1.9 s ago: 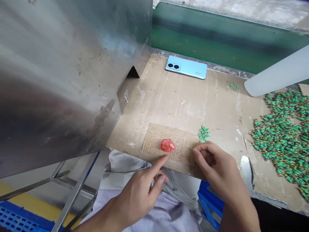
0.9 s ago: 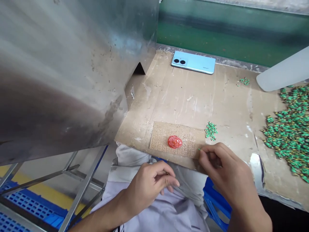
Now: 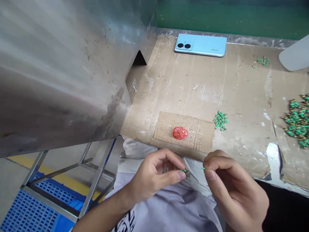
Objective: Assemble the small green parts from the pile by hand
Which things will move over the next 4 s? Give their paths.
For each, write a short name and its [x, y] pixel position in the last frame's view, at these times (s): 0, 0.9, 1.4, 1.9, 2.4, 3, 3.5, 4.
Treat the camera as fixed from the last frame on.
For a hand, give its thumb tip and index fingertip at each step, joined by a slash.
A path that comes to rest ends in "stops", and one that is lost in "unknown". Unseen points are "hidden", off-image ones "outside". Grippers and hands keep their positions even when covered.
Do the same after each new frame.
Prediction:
small green pin: [203, 168] [188, 174] hidden hidden hidden hidden hidden hidden
green and gold part: [185, 171] [185, 174] [184, 175] [186, 177] [186, 180] [186, 184] [186, 180] [188, 179]
left hand: [190, 176]/[183, 172] [193, 180]/[190, 171] [195, 179]/[187, 175] [195, 182]/[189, 175] [194, 183]/[190, 180] [194, 190]/[188, 185] [194, 186]/[190, 178] [187, 182]/[192, 179]
right hand: [203, 168]/[206, 175] [189, 172]/[191, 180] [185, 172]/[188, 180] [186, 174]/[191, 182] [188, 179]/[191, 187] [189, 182]/[190, 190] [191, 187]/[189, 187] [193, 186]/[191, 186]

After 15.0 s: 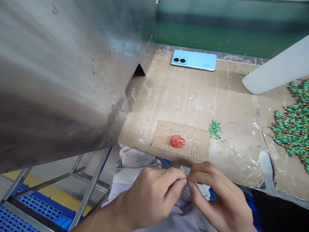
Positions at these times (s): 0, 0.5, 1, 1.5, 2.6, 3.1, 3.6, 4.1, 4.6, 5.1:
small green pin: [186, 179] [191, 151] [186, 142] [188, 142] [199, 152] [212, 157] [200, 162] [200, 155] [201, 154] [206, 155]
green and gold part: hidden hidden hidden hidden hidden [176, 164] [177, 165] [180, 169] [182, 171] [184, 171]
handful of green and gold parts: hidden [158, 170] [155, 164] [155, 165] [158, 164] [163, 166] [162, 165] [162, 164] [162, 165] [159, 167]
left hand: [182, 181]/[188, 185] [176, 162]/[182, 175] [169, 156]/[177, 160] [169, 156]/[174, 155] [170, 157]/[175, 153] [178, 164]/[182, 164] [180, 161]/[182, 162] [179, 165]/[181, 163] [182, 168]/[182, 166] [185, 170]/[182, 167]
right hand: [191, 181]/[188, 184] [193, 155]/[193, 161] [189, 146]/[188, 149] [190, 146]/[190, 149] [203, 154]/[203, 159] [214, 160]/[215, 162] [203, 166]/[202, 168] [202, 159]/[202, 163] [203, 157]/[204, 161] [209, 161]/[210, 164]

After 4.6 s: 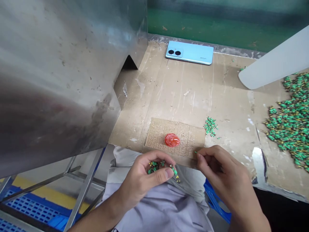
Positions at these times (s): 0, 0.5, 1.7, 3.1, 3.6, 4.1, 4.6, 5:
green and gold part: [175, 173] [177, 172] [180, 184] [179, 192] [183, 185] [177, 181] [176, 183] [180, 177]
handful of green and gold parts: [154, 167] [152, 168] [153, 179] [152, 186] [154, 186] [155, 181] [155, 179] [158, 177]
left hand: [175, 170]/[175, 167] [178, 171]/[175, 168] [181, 185]/[183, 186] [185, 196]/[180, 194] [186, 192]/[186, 185] [173, 183]/[179, 186] [175, 185]/[176, 189] [180, 180]/[183, 180]
right hand: [197, 156]/[199, 160] [203, 160]/[204, 163] [184, 181]/[185, 191] [182, 195]/[183, 200] [191, 190]/[184, 193] [193, 190]/[180, 195] [196, 202]/[175, 198] [193, 186]/[184, 182]

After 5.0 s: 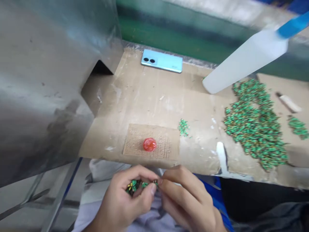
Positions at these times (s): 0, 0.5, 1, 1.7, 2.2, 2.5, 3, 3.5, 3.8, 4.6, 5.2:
handful of green and gold parts: [134, 186] [133, 193] [142, 178] [144, 183] [137, 181] [133, 172] [135, 172] [136, 174] [139, 174] [139, 174] [133, 184]
small green pin: hidden hidden [193, 146] [174, 160] [156, 173] [158, 145] [157, 146] [177, 149] [173, 150] [174, 154] [164, 182]
left hand: [156, 185]/[159, 185] [151, 167]/[155, 166] [158, 175]/[160, 184] [158, 180]/[165, 181] [152, 176]/[157, 178] [143, 167]/[153, 166] [144, 166]/[153, 162] [146, 167]/[154, 160] [147, 167]/[155, 158] [149, 168]/[154, 164] [154, 186]/[153, 177]
right hand: [168, 189]/[158, 187] [214, 135]/[211, 132] [191, 148]/[192, 151] [167, 181]/[161, 185] [162, 172]/[158, 177] [160, 147]/[161, 152] [158, 147]/[159, 152] [178, 152]/[179, 156] [176, 152]/[177, 157] [177, 155]/[177, 161] [166, 182]/[166, 191]

